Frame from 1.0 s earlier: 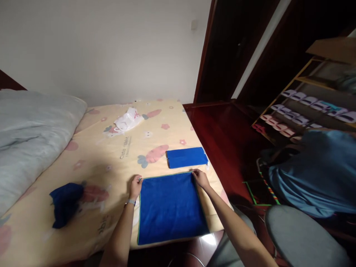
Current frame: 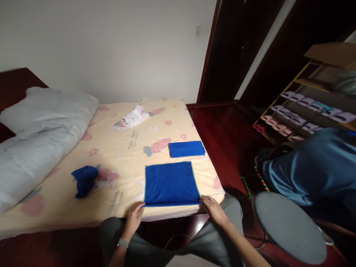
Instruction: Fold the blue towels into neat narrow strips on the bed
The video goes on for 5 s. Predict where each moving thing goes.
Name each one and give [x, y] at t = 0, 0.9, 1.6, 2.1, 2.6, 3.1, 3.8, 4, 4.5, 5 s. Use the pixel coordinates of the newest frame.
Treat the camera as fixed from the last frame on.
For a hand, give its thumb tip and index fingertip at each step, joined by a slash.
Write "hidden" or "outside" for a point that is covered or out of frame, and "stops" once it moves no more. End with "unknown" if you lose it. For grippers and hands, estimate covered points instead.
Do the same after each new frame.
left hand: [144, 208]/[146, 204] [143, 194]/[145, 193] [146, 200]/[146, 198] [148, 205]/[151, 198] [146, 207]/[151, 198] [145, 204]/[148, 197] [145, 189]/[146, 187] [145, 188]/[146, 186] [156, 194]/[159, 185] [160, 200]/[160, 188]
right hand: [203, 204]/[197, 201] [201, 185]/[200, 189] [200, 189]/[201, 192] [202, 192]/[201, 189] [202, 198]/[195, 191] [201, 195]/[196, 190] [198, 179]/[197, 179] [198, 179]/[198, 179] [190, 187]/[186, 179] [186, 194]/[182, 183]

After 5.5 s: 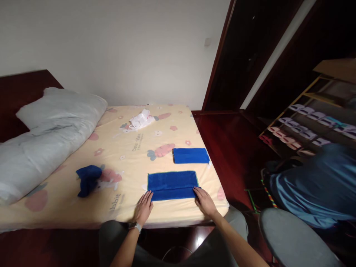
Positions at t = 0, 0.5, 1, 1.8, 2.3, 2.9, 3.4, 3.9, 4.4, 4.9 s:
blue towel with green trim: [173, 185] [172, 181] [172, 184] [172, 184] [172, 183] [172, 176] [172, 174] [171, 183] stops
left hand: [151, 202]/[154, 192] [148, 192]/[149, 189] [147, 189]/[147, 186] [147, 193]/[152, 184] [149, 191]/[152, 185] [150, 174]/[149, 180] [152, 172]/[150, 177] [157, 187]/[158, 179] [158, 191]/[156, 180] [149, 191]/[150, 182]
right hand: [198, 199]/[192, 189] [199, 189]/[196, 186] [199, 188]/[199, 191] [200, 189]/[197, 183] [197, 191]/[193, 183] [195, 174]/[197, 174] [195, 172]/[195, 176] [188, 183]/[188, 175] [185, 189]/[184, 178] [195, 188]/[191, 179]

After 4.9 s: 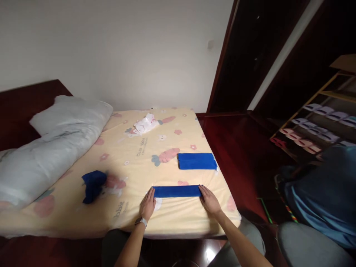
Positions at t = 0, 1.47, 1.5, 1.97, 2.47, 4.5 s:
blue towel with green trim: [176, 191] [194, 191] [194, 191] [197, 188] [201, 169] [197, 173]
long stained blue towel: [94, 185] [94, 185] [94, 185] [94, 185] [94, 185] [140, 196]
left hand: [153, 198]/[155, 188] [167, 194]/[165, 194] [167, 194]/[165, 192] [166, 187]/[167, 187] [177, 171]/[174, 173] [130, 194]/[132, 194]
right hand: [203, 196]/[198, 186] [225, 185]/[222, 186] [225, 185]/[223, 186] [232, 184]/[226, 186] [228, 168]/[227, 170] unknown

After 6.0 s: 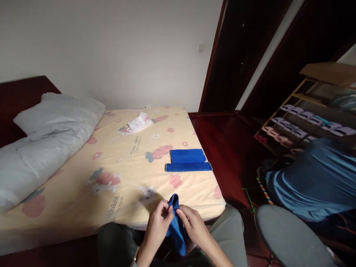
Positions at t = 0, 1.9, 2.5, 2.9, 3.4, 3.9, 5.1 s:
long stained blue towel: [176, 225] [163, 226] [168, 189] [167, 193] [168, 197] [167, 198] [165, 197]
right hand: [178, 211]/[177, 219] [229, 189]/[228, 191] [205, 170]/[207, 168] [217, 202]/[219, 207] [223, 207]/[223, 207] [204, 175]/[203, 173] [203, 168]/[202, 169]

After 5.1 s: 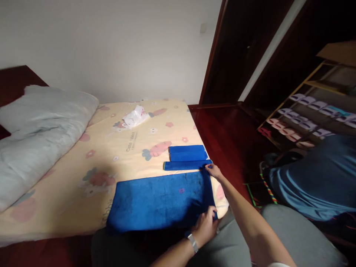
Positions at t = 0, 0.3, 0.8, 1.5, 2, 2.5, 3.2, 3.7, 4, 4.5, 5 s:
long stained blue towel: [162, 201] [158, 202] [145, 209] [139, 213] [123, 206] [133, 231] [153, 196] [154, 195] [154, 195] [153, 195] [154, 190]
left hand: [218, 221]/[218, 213] [188, 220]/[186, 211] [120, 226]/[122, 229] [111, 234]/[115, 231] [86, 232]/[86, 232] unknown
right hand: [204, 167]/[203, 168] [188, 169]/[186, 170] [134, 176]/[134, 177] [118, 187]/[117, 188] [136, 168]/[138, 167] [185, 211]/[182, 208] [169, 165]/[169, 166] [174, 185]/[171, 182] [176, 231]/[167, 219] [177, 221]/[171, 217] [176, 208]/[175, 210]

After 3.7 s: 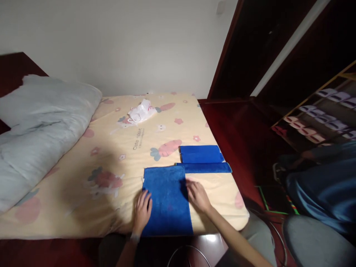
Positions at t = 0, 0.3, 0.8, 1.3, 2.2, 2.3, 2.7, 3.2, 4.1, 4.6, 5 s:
long stained blue towel: [166, 200] [165, 199] [164, 200] [165, 194] [165, 193] [165, 193] [164, 194] [165, 194] [164, 193] stops
left hand: [150, 201]/[151, 192] [145, 235]/[155, 222] [138, 231]/[143, 226] [140, 217]/[141, 216] [140, 212]/[139, 210] [138, 214]/[138, 208] [162, 226]/[166, 212] [148, 223]/[150, 209] [139, 215]/[142, 208] [141, 200]/[143, 200] [141, 205]/[141, 200]
right hand: [188, 190]/[184, 186] [191, 241]/[180, 228] [193, 231]/[185, 226] [191, 216]/[188, 217] [190, 209]/[190, 209] [191, 210]/[190, 209] [168, 228]/[165, 213] [183, 226]/[181, 211] [190, 215]/[185, 207] [189, 198]/[188, 197] [190, 200]/[189, 196]

